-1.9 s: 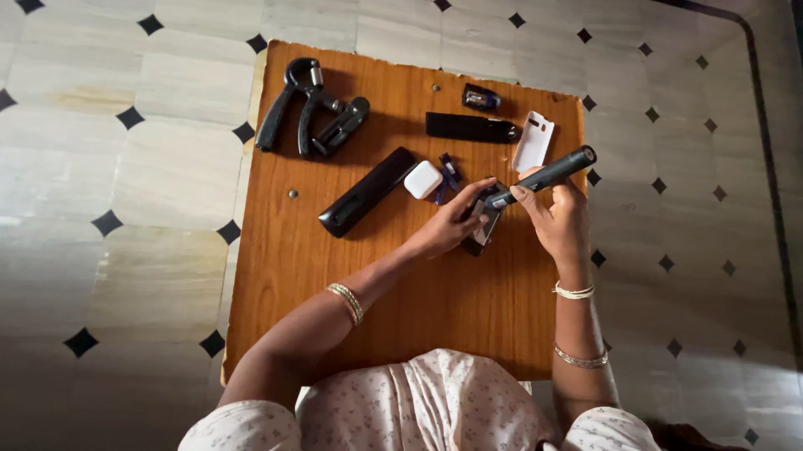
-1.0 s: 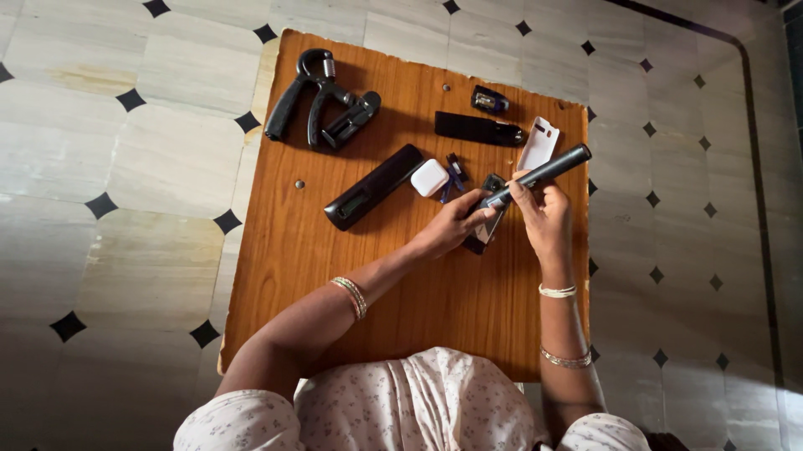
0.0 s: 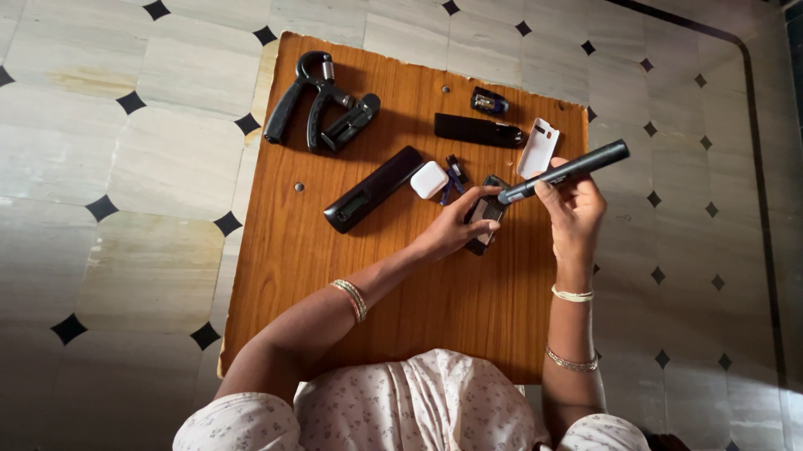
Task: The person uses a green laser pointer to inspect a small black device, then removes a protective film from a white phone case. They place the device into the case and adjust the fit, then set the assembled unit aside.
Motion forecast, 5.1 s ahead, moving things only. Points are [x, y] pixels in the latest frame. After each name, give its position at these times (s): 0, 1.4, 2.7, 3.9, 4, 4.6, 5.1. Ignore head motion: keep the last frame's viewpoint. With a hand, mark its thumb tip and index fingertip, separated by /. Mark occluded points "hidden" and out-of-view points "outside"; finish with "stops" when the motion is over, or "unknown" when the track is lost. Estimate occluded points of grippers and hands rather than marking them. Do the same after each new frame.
black laser pointer: [571, 169] [547, 175] [566, 175] [565, 176] [564, 176] [561, 180] [544, 190]
small black laser pointer cap: [511, 195] [494, 204] [510, 194] [509, 194] [509, 194] [507, 192] [488, 209]
left hand: [498, 224]/[499, 191] [495, 218]/[495, 205] [478, 191]/[491, 180] [481, 196]/[488, 180] [483, 206]/[487, 182] [486, 228]/[487, 205] [479, 213]/[479, 192]
right hand: [540, 180]/[551, 162] [520, 191]/[519, 178] [530, 185]/[544, 168] [532, 185]/[548, 168] [532, 185]/[547, 168] [549, 182]/[552, 172] [522, 200]/[526, 186]

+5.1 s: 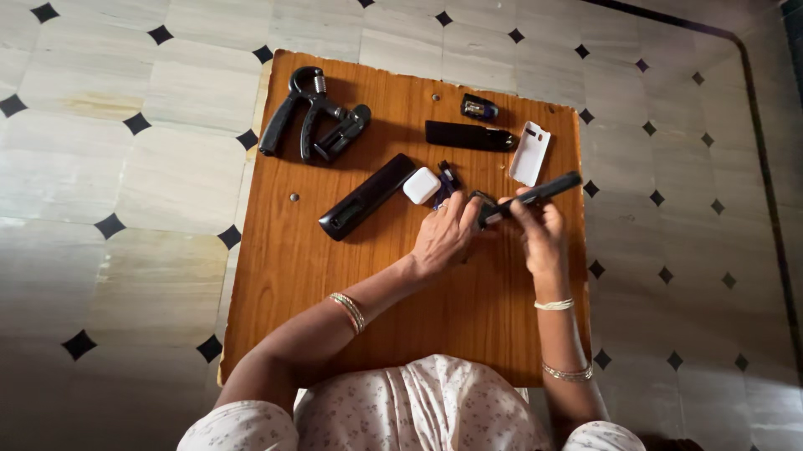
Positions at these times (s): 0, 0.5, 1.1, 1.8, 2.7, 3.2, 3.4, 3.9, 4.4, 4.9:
black laser pointer: [537, 194] [575, 192] [563, 194] [568, 193] [559, 196] [584, 197] [596, 196] [597, 194] [744, 160] [713, 157]
small black laser pointer cap: [483, 215] [453, 174] [414, 159] [373, 144] stops
black phone without back cover: [479, 210] [467, 224] stops
left hand: [475, 220]/[473, 199] [459, 180]/[447, 167] [400, 158]/[392, 147] [484, 287]/[482, 271] [484, 278]/[466, 270] [478, 280]/[461, 268] [476, 278]/[461, 268] [475, 280]/[458, 271] [477, 281]/[471, 266] [477, 282]/[456, 274]
right hand: [516, 205]/[520, 192] [550, 196]/[556, 183] [534, 200]/[541, 187] [530, 199]/[564, 173] [522, 200]/[549, 180] [547, 194]/[570, 180] [556, 198]/[578, 181] [556, 199]/[575, 179] [670, 157]/[715, 138] [638, 162]/[677, 135]

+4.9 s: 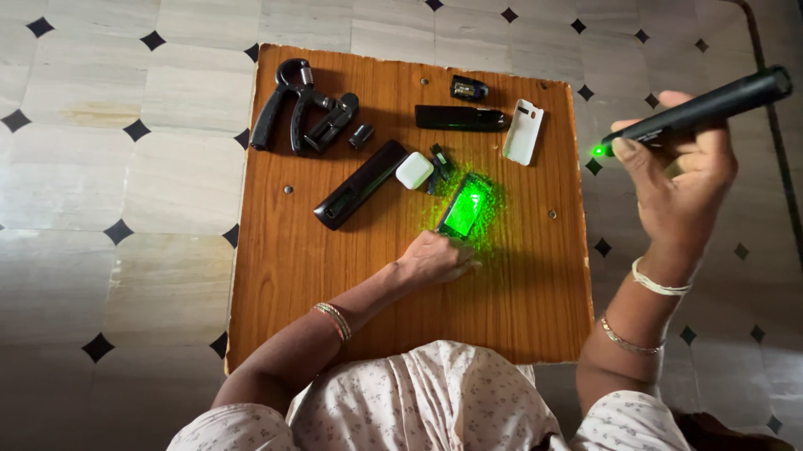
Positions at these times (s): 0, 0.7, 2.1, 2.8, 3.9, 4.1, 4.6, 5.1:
black laser pointer: [696, 113] [549, 136] [367, 158] [362, 146] stops
black phone without back cover: [464, 208] [464, 208] [464, 208] [464, 208] [477, 191] [488, 183] [460, 189] [457, 199]
left hand: [478, 267]/[457, 260] [477, 251]/[465, 243] [457, 229]/[449, 217] [450, 219]/[442, 213] [451, 216]/[443, 192] [458, 218]/[449, 198] [450, 204]/[448, 198] [449, 201]/[446, 200]
right hand: [622, 127]/[662, 96] [519, 152]/[524, 136] [379, 152]/[381, 138] [498, 182]/[496, 172] [478, 200]/[491, 176] [485, 201]/[482, 190] [472, 195]/[463, 197] [470, 202]/[460, 201]

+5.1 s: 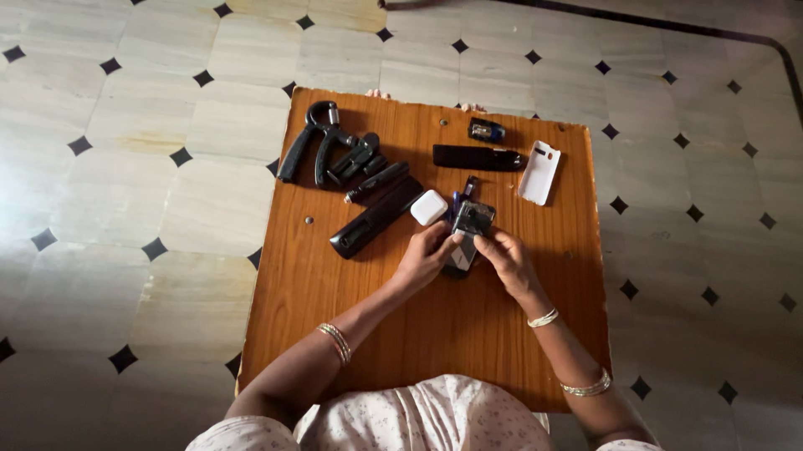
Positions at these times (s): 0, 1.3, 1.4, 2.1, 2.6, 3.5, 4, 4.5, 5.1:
black phone without back cover: [468, 237] [462, 251] [462, 251] [467, 251] [465, 252] [469, 241] [468, 225] [474, 220] [474, 220]
left hand: [460, 238]/[458, 237] [463, 247]/[462, 238] [463, 246]/[463, 238] [461, 241]/[459, 244] [463, 242]/[457, 244] [460, 240]/[459, 236] [459, 243]/[457, 225] [462, 255]/[459, 224] [461, 250]/[459, 223]
right hand: [479, 240]/[471, 239] [471, 248]/[466, 252] [472, 248]/[466, 251] [470, 246]/[468, 244] [473, 250]/[468, 247] [479, 245]/[474, 234] [473, 249]/[466, 242] [470, 254]/[471, 240] [468, 254]/[469, 240]

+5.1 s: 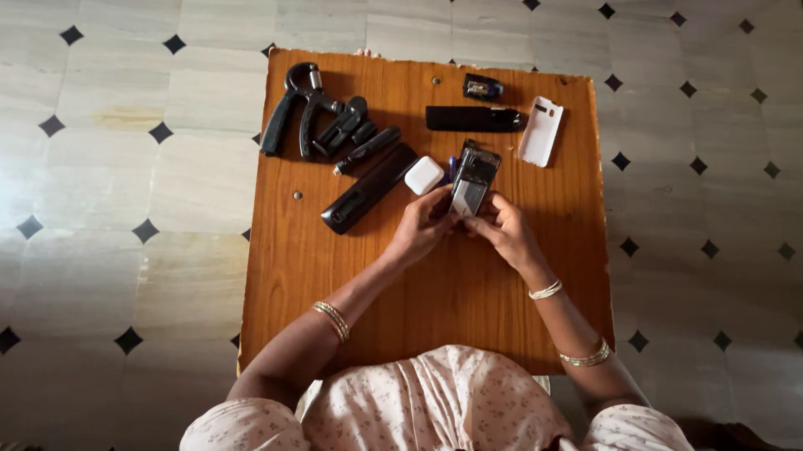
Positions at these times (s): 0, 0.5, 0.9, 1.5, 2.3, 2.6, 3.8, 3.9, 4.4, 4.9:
black phone without back cover: [473, 182] [477, 203] [477, 213] [478, 211] [475, 214] [472, 223] [460, 209] stops
left hand: [459, 215]/[457, 186] [456, 213]/[459, 202] [463, 213]/[459, 215] [460, 209]/[461, 204] [457, 211]/[457, 213] [462, 220]/[453, 207] [465, 216]/[466, 198] [464, 215]/[465, 202] stops
right hand: [468, 219]/[468, 203] [479, 210]/[483, 200] [476, 215]/[478, 202] [489, 209]/[488, 200] [480, 212]/[481, 204] [478, 217]/[480, 214] [473, 217]/[471, 215] [473, 219]/[470, 217] [476, 213]/[474, 218] [471, 217]/[469, 211]

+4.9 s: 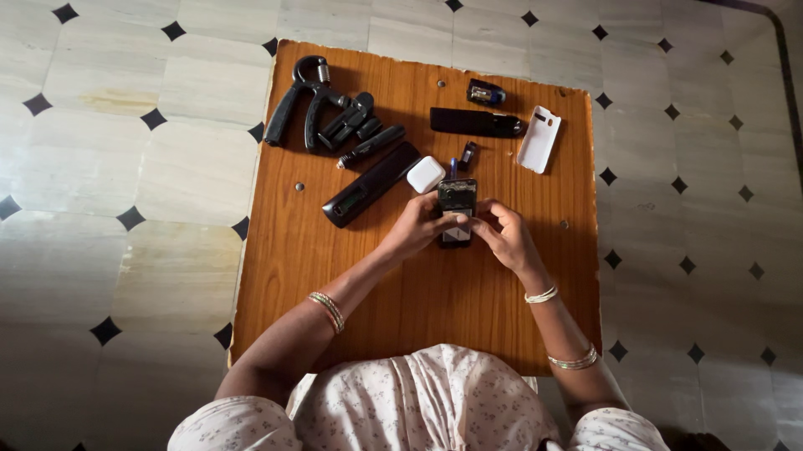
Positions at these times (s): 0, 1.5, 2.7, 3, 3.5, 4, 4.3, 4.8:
black phone without back cover: [457, 213] [461, 203] [466, 202] [468, 199] [474, 210] [477, 212] [475, 214] [469, 220]
left hand: [464, 221]/[461, 209] [466, 235]/[469, 201] [465, 233]/[470, 199] [465, 233]/[468, 202] [468, 240]/[469, 212] [464, 241]/[466, 218] [463, 243]/[466, 215] [467, 235]/[470, 209]
right hand: [469, 222]/[467, 216] [463, 226]/[466, 221] [467, 226]/[464, 218] [469, 225]/[465, 219] [468, 227]/[464, 222] [474, 218]/[472, 222] [477, 215]/[474, 228] [501, 209]/[505, 223]

